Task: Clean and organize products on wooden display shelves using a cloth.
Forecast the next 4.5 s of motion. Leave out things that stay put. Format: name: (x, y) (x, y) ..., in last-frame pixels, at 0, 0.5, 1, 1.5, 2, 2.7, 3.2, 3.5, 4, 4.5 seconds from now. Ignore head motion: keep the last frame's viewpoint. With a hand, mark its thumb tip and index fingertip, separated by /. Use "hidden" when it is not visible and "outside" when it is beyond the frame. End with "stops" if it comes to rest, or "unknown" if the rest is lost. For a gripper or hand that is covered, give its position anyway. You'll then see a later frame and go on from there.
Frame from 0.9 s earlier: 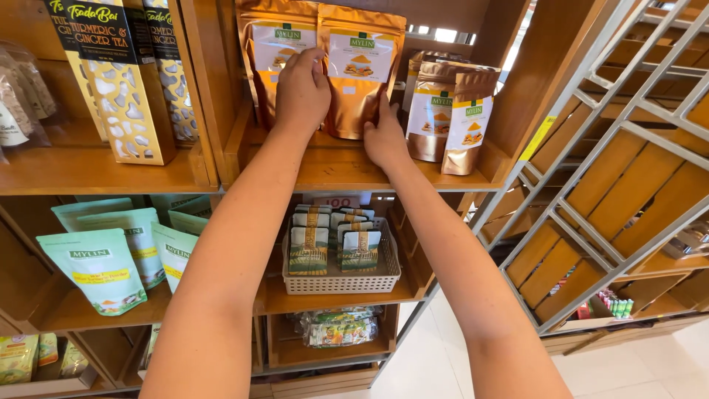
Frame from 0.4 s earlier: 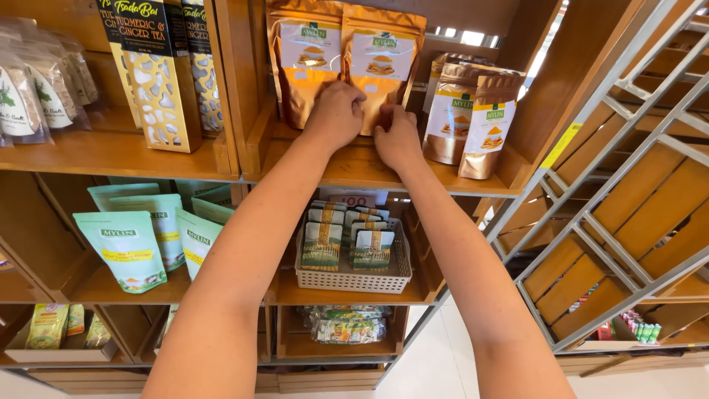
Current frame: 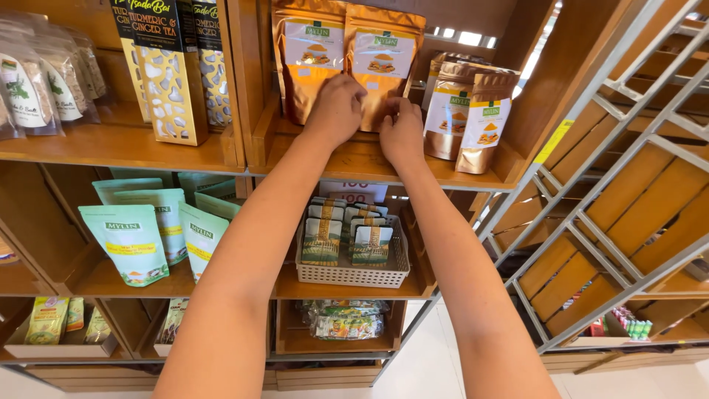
left hand: (354, 100)/(365, 95) (328, 225)/(331, 199) (262, 314)/(260, 291) outside outside outside outside outside outside outside
right hand: (389, 118)/(390, 104) (359, 194)/(359, 172) (321, 290)/(327, 270) (274, 389)/(277, 373) outside outside outside outside outside outside

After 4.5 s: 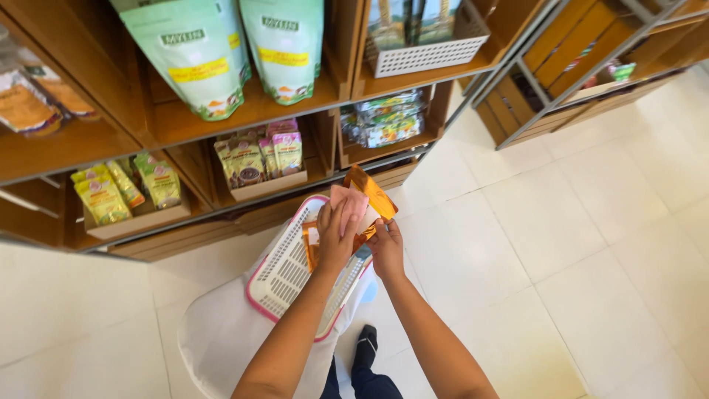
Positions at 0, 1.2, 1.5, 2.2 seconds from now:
pink cloth: (349, 206) (544, 128) (606, 126) (479, 73)
orange Mylin pouch: (370, 206) (528, 151) (512, 138) (498, 99)
left hand: (358, 216)/(346, 199) (513, 149)/(535, 126) (565, 144)/(600, 129) (454, 107)/(474, 85)
right hand: (382, 220)/(380, 217) (557, 150)/(553, 151) (551, 145)/(547, 146) (533, 96)/(528, 97)

